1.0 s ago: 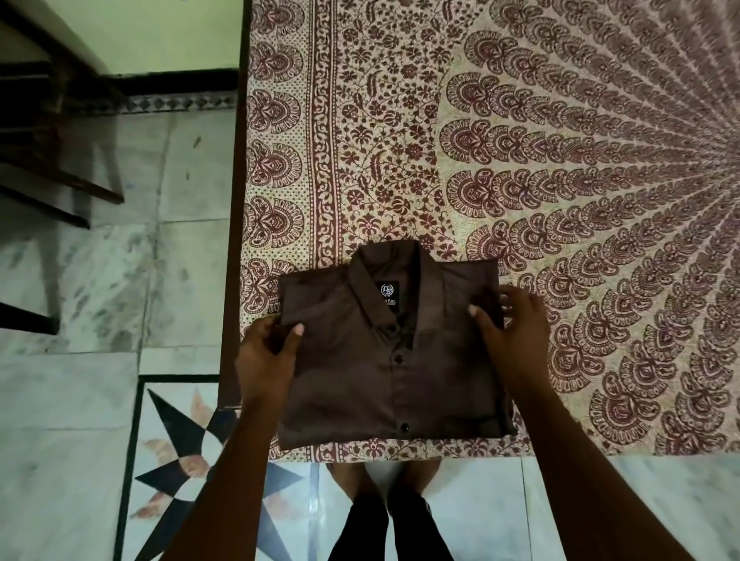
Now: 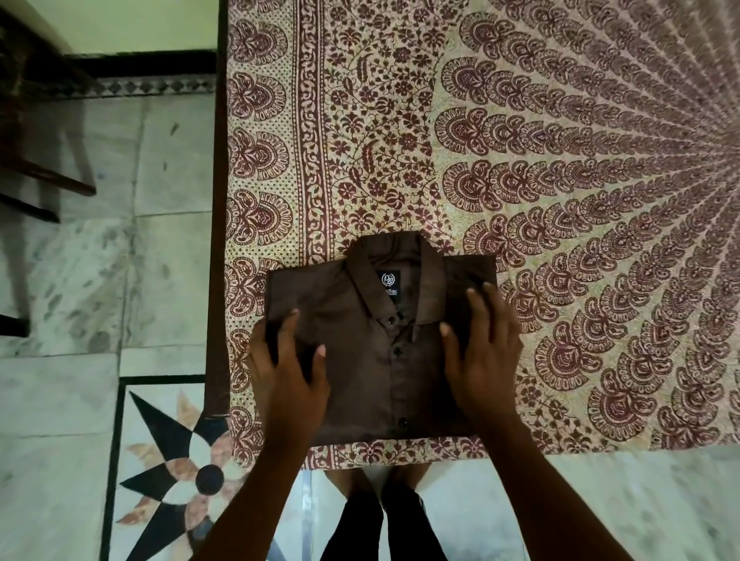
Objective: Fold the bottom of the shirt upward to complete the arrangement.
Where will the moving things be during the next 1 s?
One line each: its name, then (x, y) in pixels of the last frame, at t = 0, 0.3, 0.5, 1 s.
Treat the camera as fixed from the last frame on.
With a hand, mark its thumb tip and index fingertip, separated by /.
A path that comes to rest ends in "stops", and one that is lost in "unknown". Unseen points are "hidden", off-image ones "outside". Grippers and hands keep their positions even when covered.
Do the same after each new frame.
left hand: (320, 345)/(293, 315) (313, 352)/(291, 319) (300, 358)/(281, 325) (360, 407)/(326, 346)
right hand: (446, 324)/(471, 293) (452, 334)/(488, 297) (428, 370)/(458, 323) (424, 417)/(443, 361)

